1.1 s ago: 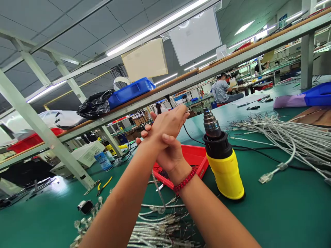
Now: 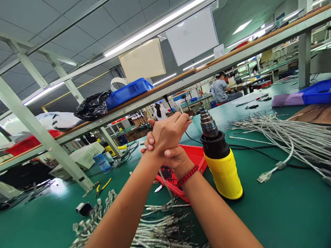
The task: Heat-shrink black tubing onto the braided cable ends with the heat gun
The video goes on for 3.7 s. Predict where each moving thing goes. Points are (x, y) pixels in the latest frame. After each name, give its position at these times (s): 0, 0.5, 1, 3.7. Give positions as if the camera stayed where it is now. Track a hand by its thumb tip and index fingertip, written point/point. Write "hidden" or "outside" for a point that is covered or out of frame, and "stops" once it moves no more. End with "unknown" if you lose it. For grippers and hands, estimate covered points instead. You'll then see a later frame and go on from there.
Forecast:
braided silver cable: (167, 187) (167, 185) (167, 184) (156, 195)
left hand: (190, 124)/(188, 121) (190, 126)/(194, 114) (195, 122)/(192, 124) (183, 102)/(174, 121)
right hand: (164, 154)/(151, 125) (165, 158)/(148, 126) (168, 153)/(154, 122) (144, 126)/(147, 129)

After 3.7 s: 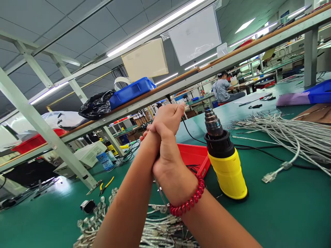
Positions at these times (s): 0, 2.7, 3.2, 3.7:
braided silver cable: (161, 193) (174, 183) (171, 182) (168, 181)
left hand: (187, 101)/(178, 120) (189, 121)/(191, 125) unknown

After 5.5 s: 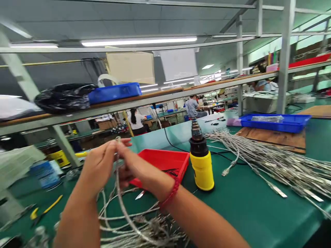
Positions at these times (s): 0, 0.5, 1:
braided silver cable: (122, 203) (131, 234) outside
left hand: (120, 139)/(130, 144) (77, 171)/(89, 179) (53, 190)/(81, 180)
right hand: (116, 144)/(112, 167) (74, 184)/(99, 192) (46, 212)/(88, 211)

